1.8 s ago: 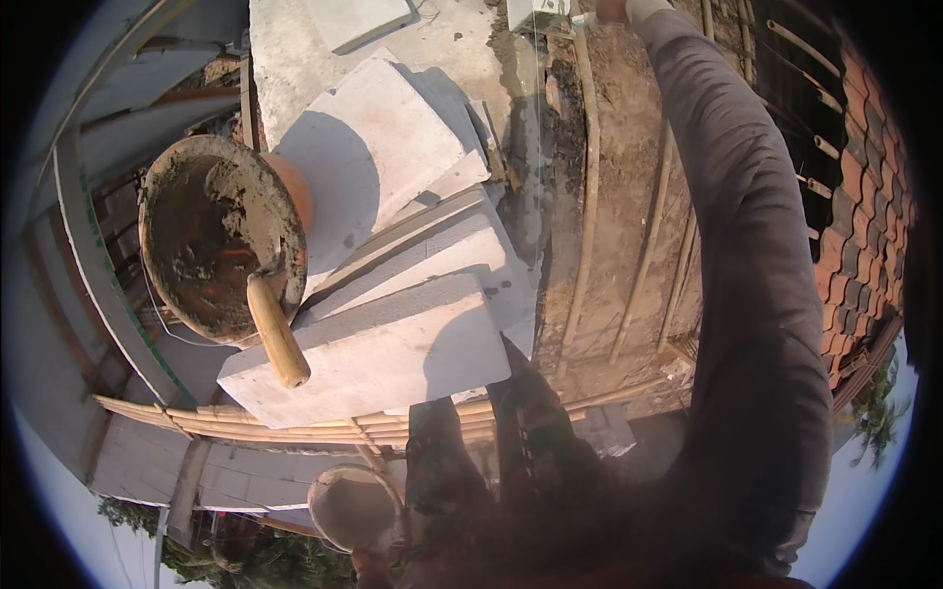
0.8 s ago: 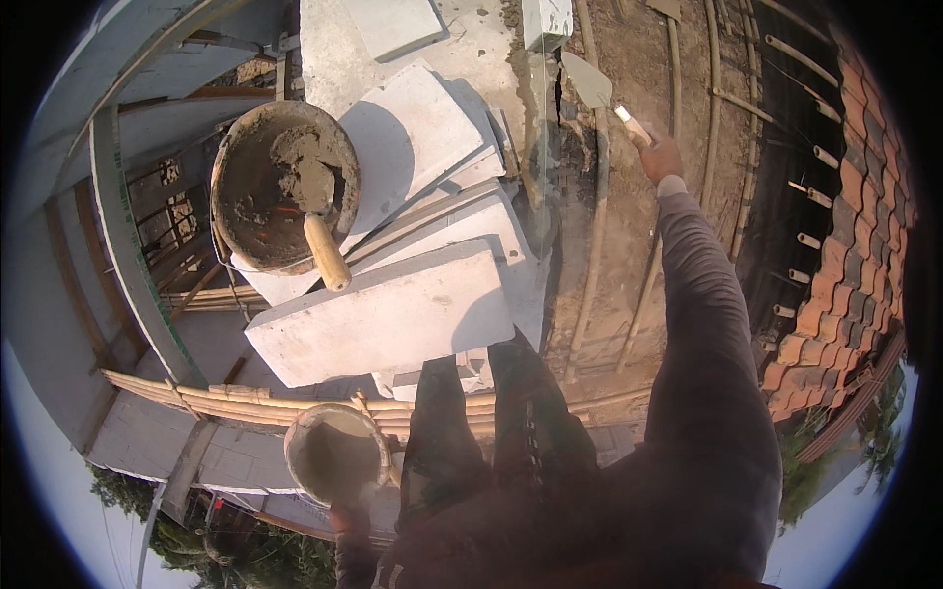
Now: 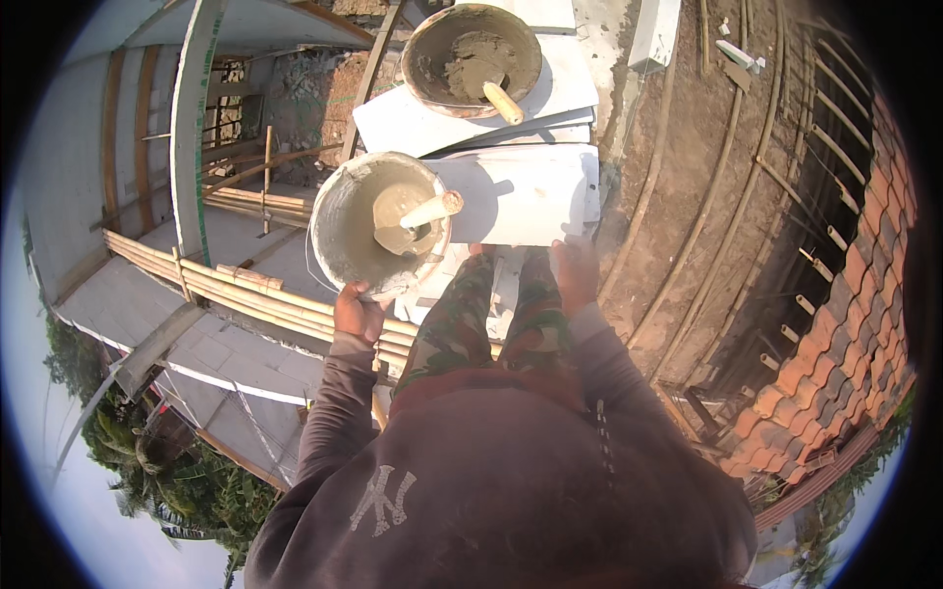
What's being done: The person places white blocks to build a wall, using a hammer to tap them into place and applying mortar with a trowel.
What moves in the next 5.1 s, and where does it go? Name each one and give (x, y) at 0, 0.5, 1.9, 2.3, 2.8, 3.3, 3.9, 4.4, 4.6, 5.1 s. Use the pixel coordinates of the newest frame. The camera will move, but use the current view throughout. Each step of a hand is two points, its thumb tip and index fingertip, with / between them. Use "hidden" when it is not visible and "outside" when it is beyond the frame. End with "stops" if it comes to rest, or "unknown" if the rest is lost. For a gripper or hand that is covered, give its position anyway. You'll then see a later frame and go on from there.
bucket of light, thin mortar: (380, 225) (347, 121) stops
long white block: (504, 197) (504, 197) (479, 235) (451, 216) (450, 224) (432, 233) (421, 291) (373, 256) (421, 233) (613, 293)
left hand: (363, 282)/(372, 265) (367, 151)/(372, 137) (368, 246)/(364, 245) (353, 230)/(350, 221) (435, 277)/(435, 272) (448, 205)/(444, 261) (412, 314)/(427, 317) (400, 291)/(406, 256) (441, 296)/(452, 271) (428, 362)/(428, 354)
right hand: (554, 246)/(560, 241) (536, 276)/(540, 277) (590, 204)/(613, 210) (572, 169)/(604, 161) (504, 227)/(485, 184) (491, 253)/(479, 211) (435, 228)/(443, 199) (393, 279)/(390, 226) (479, 278)/(461, 212) (627, 369)/(669, 326)

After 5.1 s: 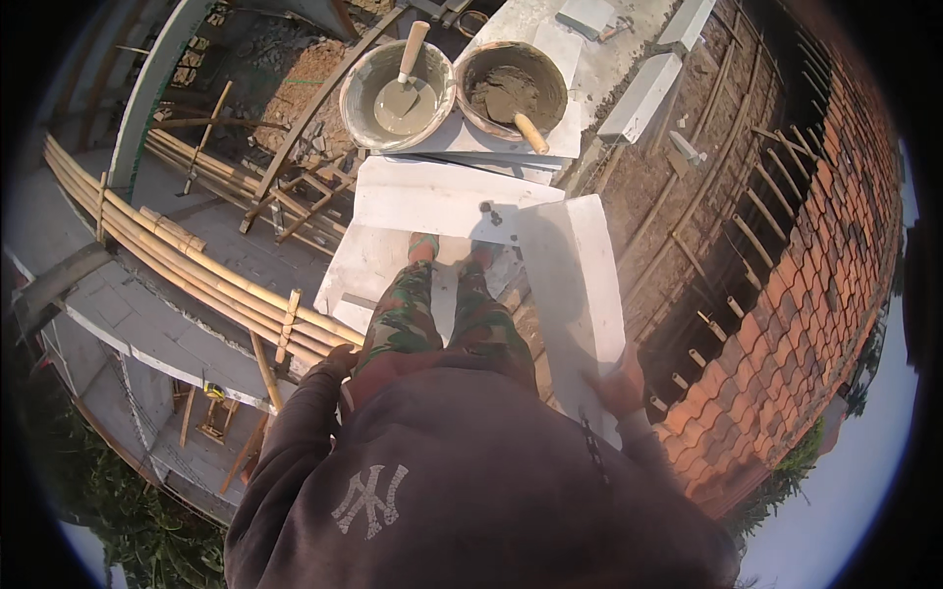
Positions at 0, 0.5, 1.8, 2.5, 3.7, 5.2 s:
long white block: (575, 306) (600, 320) (594, 195) (592, 192) (583, 202) (576, 208)
left hand: (354, 357)/(352, 350) (494, 204)/(490, 190) (516, 180)/(503, 176) stops
right hand: (581, 369)/(615, 339) (568, 364)/(600, 365) (575, 205)/(597, 219) (571, 202)/(592, 215) (573, 198)/(592, 211) (552, 249)/(539, 261)

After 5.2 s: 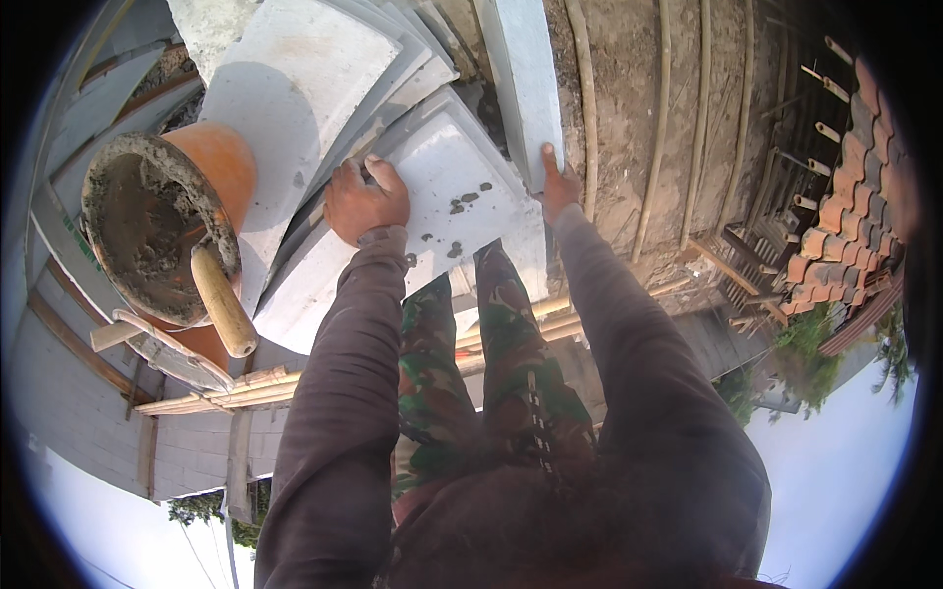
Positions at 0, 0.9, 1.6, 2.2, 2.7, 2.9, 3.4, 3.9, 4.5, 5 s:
long white block: (523, 74) (515, 33) (511, 17) stops
left hand: (376, 159)/(363, 164) (379, 154)/(359, 155) (410, 257)/(380, 223) (331, 326)/(327, 311) (308, 437)/(320, 373) (253, 503)/(265, 416) unknown
right hand: (549, 145)/(552, 154) (552, 123)/(562, 127) (578, 327)/(574, 320) (652, 319)/(641, 305) (656, 330)/(647, 324) (619, 328)/(624, 310) (773, 212)/(759, 208) (802, 107)/(791, 96) (765, 9)/(744, 17) unknown

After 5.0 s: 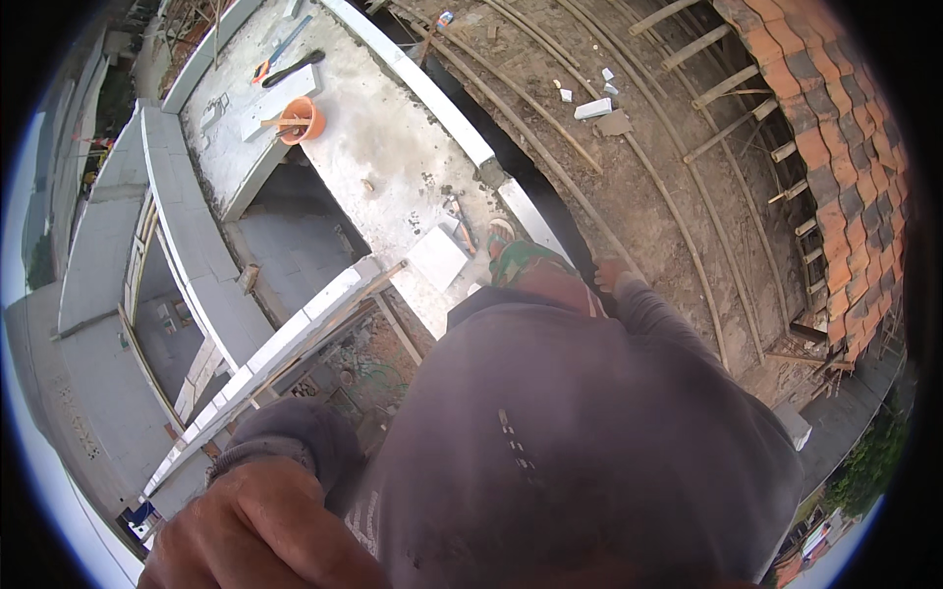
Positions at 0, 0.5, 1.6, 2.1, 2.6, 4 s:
long white block: (599, 353) (599, 353) (599, 353) (599, 353) (599, 353) (593, 333)
hammer with wooden handle: (464, 225) (464, 225) (447, 229) (467, 273) (522, 377) (568, 347)
right hand: (577, 266)/(578, 271) (537, 250)/(535, 256) (449, 241)/(453, 239) (452, 283)/(450, 285) (502, 372)/(496, 372) (542, 351)/(544, 353)

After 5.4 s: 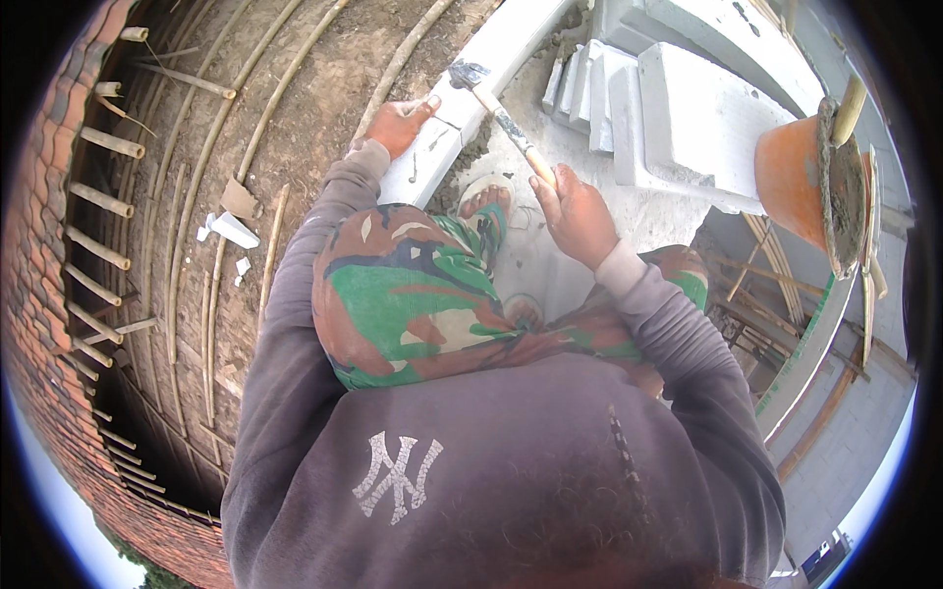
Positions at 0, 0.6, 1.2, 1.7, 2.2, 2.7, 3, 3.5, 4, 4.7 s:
long white block: (494, 56) (488, 52) (492, 49) (524, 32) (531, 21) (525, 19) stops
hammer with wooden handle: (505, 124) (496, 125) (497, 132) (547, 67) outside outside outside outside outside outside
left hand: (438, 106)/(428, 112) (436, 106)/(429, 112) (431, 106)/(429, 111) (485, 46)/(462, 32) (515, 33)/(487, 30) stops
right hand: (538, 185)/(553, 188) (532, 185)/(548, 186) (531, 187)/(547, 189) (552, 135)/(560, 142) (555, 15)/(563, 29) (557, 7)/(565, 24) (563, 9)/(571, 25) (564, 4)/(574, 21) outside/(578, 5) outside/(575, 3)

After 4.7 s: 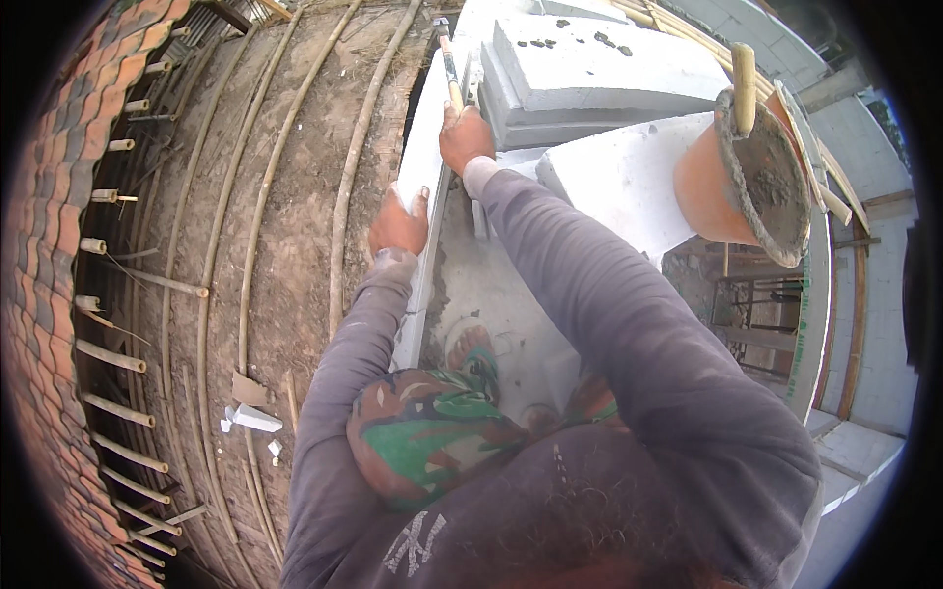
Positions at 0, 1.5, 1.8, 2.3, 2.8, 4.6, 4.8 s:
long white block: (427, 155) (427, 211) (423, 212) (415, 212) (424, 214) (434, 158) (441, 150)
hammer with wooden handle: (451, 71) (481, 221) (466, 287) (444, 301) (452, 296) (449, 129) (461, 106)
left hand: (424, 194)/(403, 193) (397, 254)/(386, 256) (385, 290)/(378, 290) (381, 290)/(377, 294) (382, 290)/(379, 292) (431, 207)/(415, 181) (433, 207)/(415, 181)
right hand: (453, 110)/(465, 124) (499, 274)/(504, 284) (506, 330)/(516, 331) (492, 336)/(510, 334) (493, 328)/(511, 326) (458, 183)/(468, 194) (456, 145)/(466, 159)

